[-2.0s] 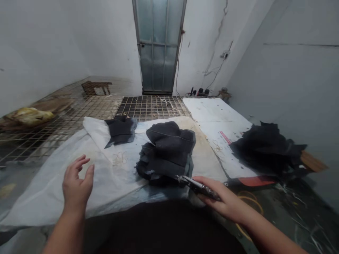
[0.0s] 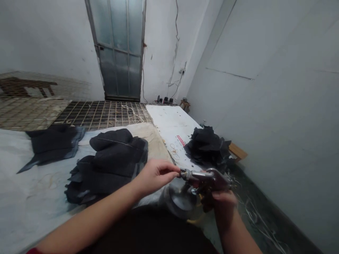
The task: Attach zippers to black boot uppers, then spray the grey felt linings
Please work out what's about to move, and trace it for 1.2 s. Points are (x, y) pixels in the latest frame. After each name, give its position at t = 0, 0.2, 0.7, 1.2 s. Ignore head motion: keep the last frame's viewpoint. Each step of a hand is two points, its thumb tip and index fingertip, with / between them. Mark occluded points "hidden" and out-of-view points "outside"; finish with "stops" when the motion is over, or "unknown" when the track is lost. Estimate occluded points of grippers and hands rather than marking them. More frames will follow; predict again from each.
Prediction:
left hand: (178, 175)/(180, 175) (178, 174)/(181, 176) (172, 174)/(174, 178) (169, 175)/(172, 177)

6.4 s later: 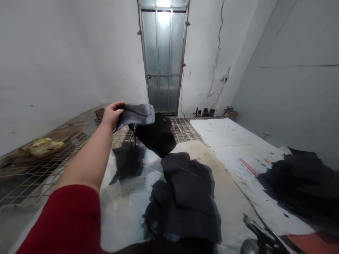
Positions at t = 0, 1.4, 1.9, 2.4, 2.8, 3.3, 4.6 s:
black boot upper: (135, 114) (118, 137) (114, 158) stops
black boot upper: (157, 135) (129, 201) (128, 193) (128, 162) (194, 169) (192, 185) (192, 185)
left hand: (124, 110)/(125, 102) (108, 142)/(107, 141) (137, 232)/(144, 209) (127, 141)/(130, 136) (199, 179)/(204, 173) (152, 197)/(152, 186) (138, 227)/(136, 216)

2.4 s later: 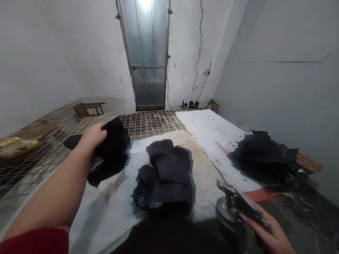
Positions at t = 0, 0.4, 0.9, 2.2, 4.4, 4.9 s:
metal spray gun: (236, 207) (240, 206) (226, 205) (232, 213) (210, 211) (203, 218)
black boot upper: (111, 152) (173, 152) (172, 166) (172, 166) hidden hidden
left hand: (108, 131)/(112, 127) (176, 159)/(181, 154) (134, 177)/(135, 169) (122, 202)/(120, 195) unknown
right hand: (242, 212)/(235, 196) (245, 211)/(236, 194) (232, 213)/(218, 194) (236, 218)/(221, 201) (219, 218)/(206, 199) (211, 226)/(194, 207)

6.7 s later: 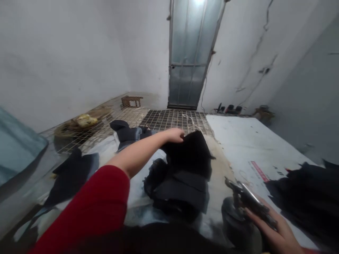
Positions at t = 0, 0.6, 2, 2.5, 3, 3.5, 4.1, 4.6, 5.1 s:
metal spray gun: (244, 207) (238, 202) (241, 211) (240, 212) (228, 217) (212, 223) (214, 229) (242, 221) (242, 183)
black boot upper: (191, 152) (188, 156) (187, 135) (119, 127) (112, 164) (123, 171) stops
black boot upper: (183, 189) (183, 189) (183, 189) (183, 189) (183, 189) (183, 189) (183, 189) (183, 189) (197, 164)
left hand: (182, 144)/(181, 143) (188, 172)/(192, 171) (181, 120)/(177, 120) (117, 110)/(119, 106) (107, 184)/(122, 181) (113, 203)/(116, 195) (113, 199)/(116, 191) (161, 184)/(161, 177) (183, 199)/(189, 188)
right hand: (247, 207)/(242, 191) (245, 200)/(241, 187) (189, 203)/(187, 192) (242, 220)/(256, 220) unknown

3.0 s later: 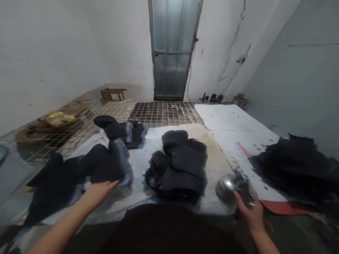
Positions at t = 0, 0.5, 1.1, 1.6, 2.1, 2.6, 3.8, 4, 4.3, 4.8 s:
metal spray gun: (229, 193) (219, 202) (222, 207) (242, 195) (237, 162) (245, 172) (237, 189) stops
black boot upper: (108, 164) (122, 170) stops
black boot upper: (184, 161) (184, 161) (184, 161) (184, 161) (198, 151) (201, 149) (195, 151) (192, 149) (190, 147) (189, 146)
left hand: (102, 188)/(118, 181) (113, 206)/(114, 197) (114, 202)/(115, 193) (164, 176)/(163, 170) (186, 186)/(191, 175) (186, 180)/(187, 175) (186, 178)/(187, 175) (186, 176)/(187, 174) (185, 175)/(185, 174) (194, 141)/(193, 137)

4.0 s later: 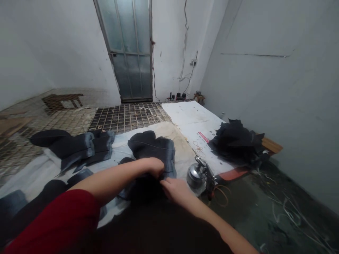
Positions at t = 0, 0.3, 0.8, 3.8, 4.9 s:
metal spray gun: (201, 177) (201, 177) (201, 177) (199, 190) (205, 182)
black boot upper: (154, 152) (153, 151) (151, 151) (134, 130) (134, 130)
left hand: (156, 178)/(157, 176) (156, 178)/(156, 177) (159, 143)/(157, 139) unknown
right hand: (165, 187)/(161, 186) (163, 184)/(162, 184) (161, 186)/(159, 184) (202, 194)/(196, 190) (210, 187)/(202, 176)

